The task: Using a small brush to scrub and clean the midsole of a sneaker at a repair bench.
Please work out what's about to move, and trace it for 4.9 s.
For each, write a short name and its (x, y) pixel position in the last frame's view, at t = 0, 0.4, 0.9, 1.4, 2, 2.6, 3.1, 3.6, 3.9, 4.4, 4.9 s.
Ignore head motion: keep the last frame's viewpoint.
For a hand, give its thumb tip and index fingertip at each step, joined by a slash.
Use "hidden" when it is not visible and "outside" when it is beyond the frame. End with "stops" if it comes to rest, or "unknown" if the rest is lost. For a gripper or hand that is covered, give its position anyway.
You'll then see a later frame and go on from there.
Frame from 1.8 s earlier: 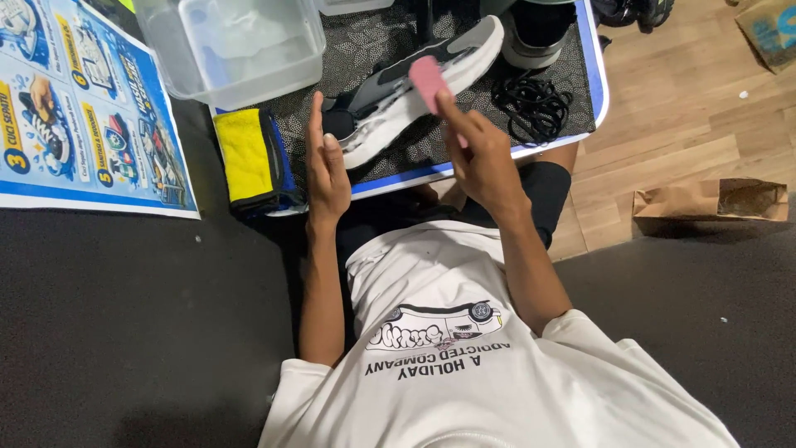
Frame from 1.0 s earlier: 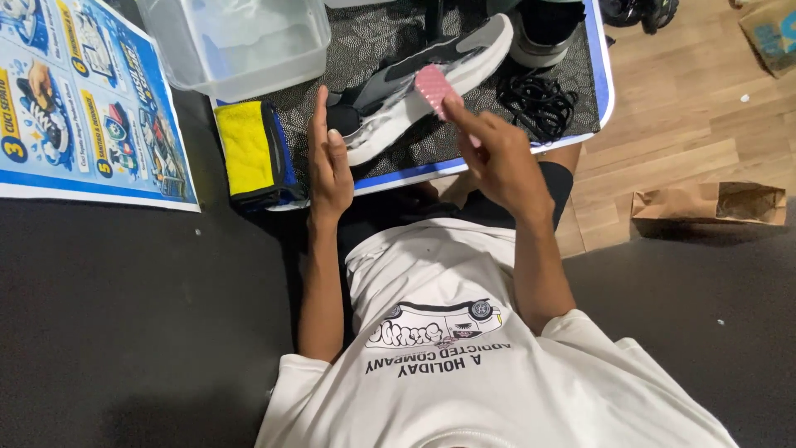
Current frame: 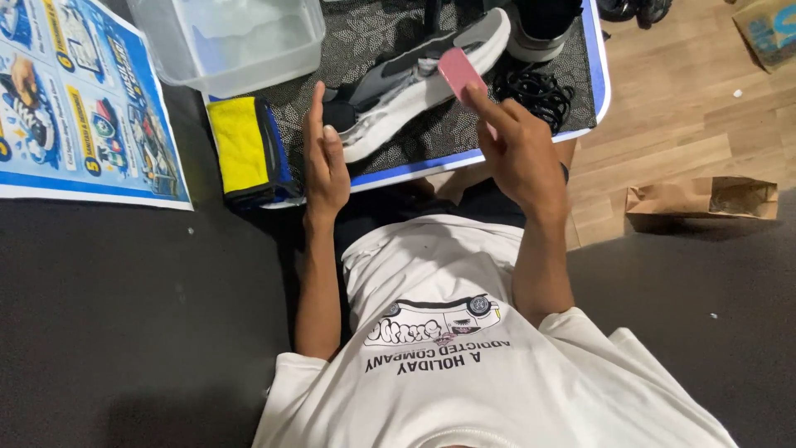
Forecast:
small pink scrub brush: (469, 90) (441, 91) (435, 132) (421, 125) (423, 125) (433, 125) (498, 80) (509, 76) (399, 136) (415, 128) (540, 98)
right hand: (480, 127)/(462, 90) (463, 129)/(445, 95) (455, 147)/(447, 87) (442, 140)/(427, 73) (442, 141)/(438, 68) (451, 147)/(438, 104) (497, 116)/(505, 85) (491, 116)/(497, 94) (418, 167)/(417, 138) (444, 155)/(432, 136) (622, 88)/(615, 102)

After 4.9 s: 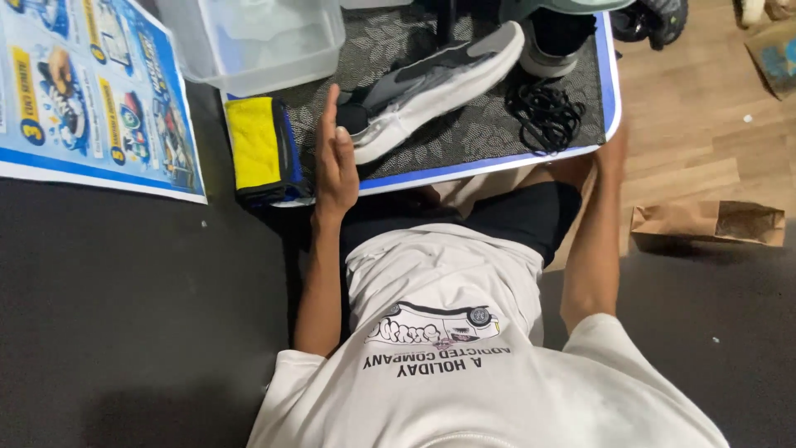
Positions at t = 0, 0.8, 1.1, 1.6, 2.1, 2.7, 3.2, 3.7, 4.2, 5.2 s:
small pink scrub brush: (547, 109) (723, 74) (592, 71) (465, 116) (383, 150) (369, 94) (355, 38) (394, 100) (393, 170) (472, 121)
grey and black sneaker with white midsole: (428, 90) (431, 86) (431, 89) (431, 87) (434, 83) (415, 102) (436, 86) (433, 83) (437, 87) (433, 94)
right hand: (628, 103)/(621, 118) (688, 87)/(683, 86) (626, 93)/(603, 97) (483, 137)/(478, 131) (398, 164)/(411, 159) (411, 16)/(403, 40) (387, 56)/(383, 60) (425, 131)/(419, 129) (426, 177)/(418, 185) (489, 137)/(480, 156)

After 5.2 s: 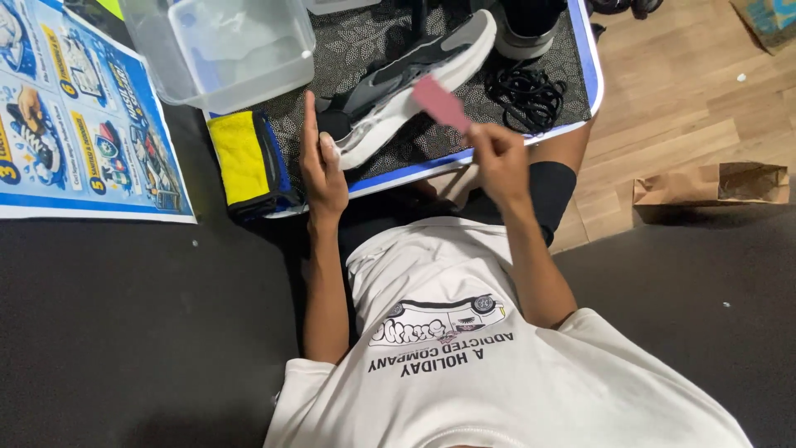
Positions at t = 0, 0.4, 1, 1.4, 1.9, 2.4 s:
small pink scrub brush: (449, 112) (523, 62) (494, 82) (462, 100) (516, 58) (430, 105)
right hand: (468, 126)/(461, 146) (546, 80)/(532, 106) (511, 103)/(496, 125) (475, 126)/(463, 145) (538, 83)/(522, 112) (460, 121)/(453, 148)

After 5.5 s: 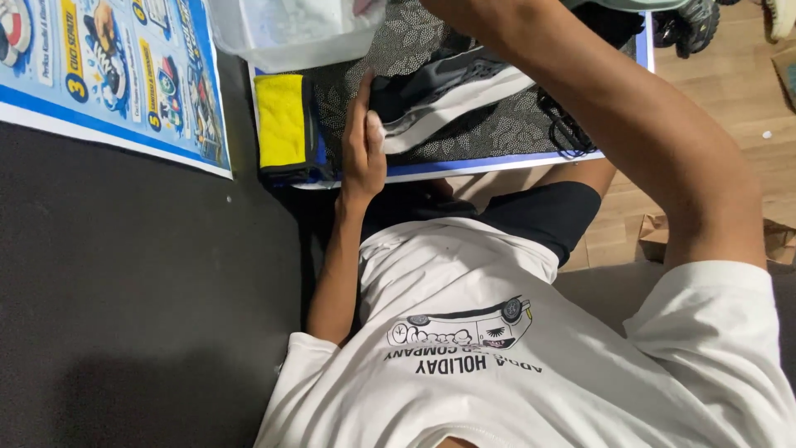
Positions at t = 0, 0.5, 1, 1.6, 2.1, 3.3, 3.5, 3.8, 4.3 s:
small pink scrub brush: hidden hidden (435, 22) (528, 107) (533, 97) (457, 136) (563, 69) (424, 153) (425, 152)
grey and black sneaker with white midsole: (455, 92) (452, 94) (453, 89) (468, 79) (467, 72) (472, 85) stops
left hand: (369, 119)/(367, 79) (367, 119)/(365, 79) (383, 120)/(364, 75) (394, 119)/(370, 72) (395, 118)/(367, 72) (397, 124)/(379, 69) (400, 125)/(382, 73) (394, 122)/(375, 73) (392, 123)/(375, 75)

